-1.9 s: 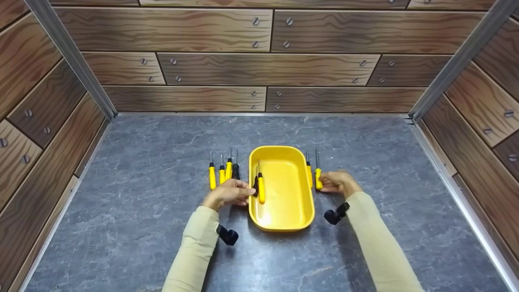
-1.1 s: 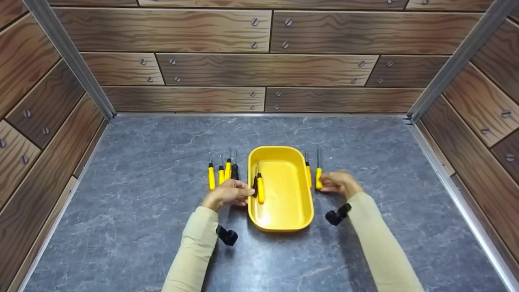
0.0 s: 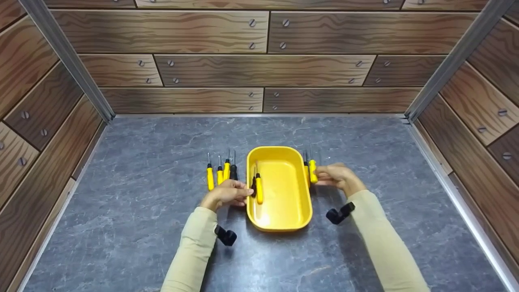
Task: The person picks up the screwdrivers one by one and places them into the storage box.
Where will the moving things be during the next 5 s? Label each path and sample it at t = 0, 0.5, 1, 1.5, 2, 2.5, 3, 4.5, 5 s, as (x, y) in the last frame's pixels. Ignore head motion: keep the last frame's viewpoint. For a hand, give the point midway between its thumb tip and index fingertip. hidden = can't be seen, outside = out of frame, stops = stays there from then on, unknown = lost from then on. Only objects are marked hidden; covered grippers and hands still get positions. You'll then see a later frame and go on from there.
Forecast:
long screwdriver with all-yellow handle: (313, 165) (308, 164) (305, 163) (301, 163) (296, 165) (291, 169) (284, 173) (273, 184) (271, 185)
right hand: (319, 176) (316, 176) (313, 175) (308, 175) (304, 177) (299, 180) (292, 184) (284, 194) (282, 195)

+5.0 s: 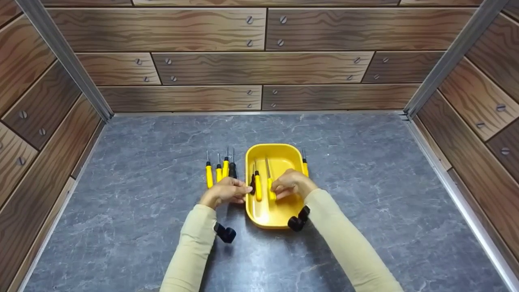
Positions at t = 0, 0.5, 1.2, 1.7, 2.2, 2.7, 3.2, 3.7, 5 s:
right hand: (281, 192) (277, 192) (275, 191) (274, 193) (273, 192) (272, 189) (274, 183) (279, 178) (288, 172)

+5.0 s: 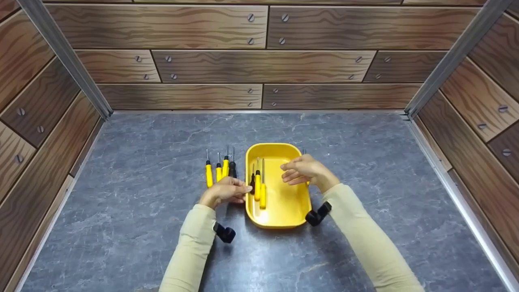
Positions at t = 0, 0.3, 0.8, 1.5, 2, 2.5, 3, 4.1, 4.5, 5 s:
right hand: (288, 171) (292, 171) (299, 169) (308, 168) (314, 169) (315, 170) (314, 174) stops

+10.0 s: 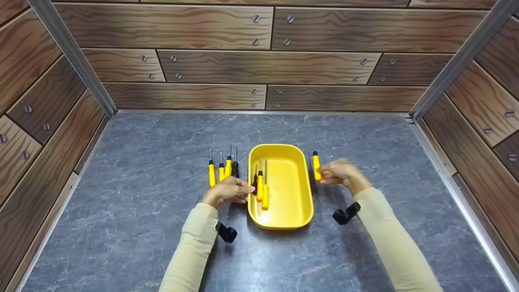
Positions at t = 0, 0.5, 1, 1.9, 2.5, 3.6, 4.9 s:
yellow screwdriver with black collar: (315, 161) (313, 160) (308, 159) (300, 160) (294, 162) (285, 165) (274, 171)
right hand: (322, 176) (319, 174) (314, 175) (307, 176) (302, 179) (294, 181) (284, 186)

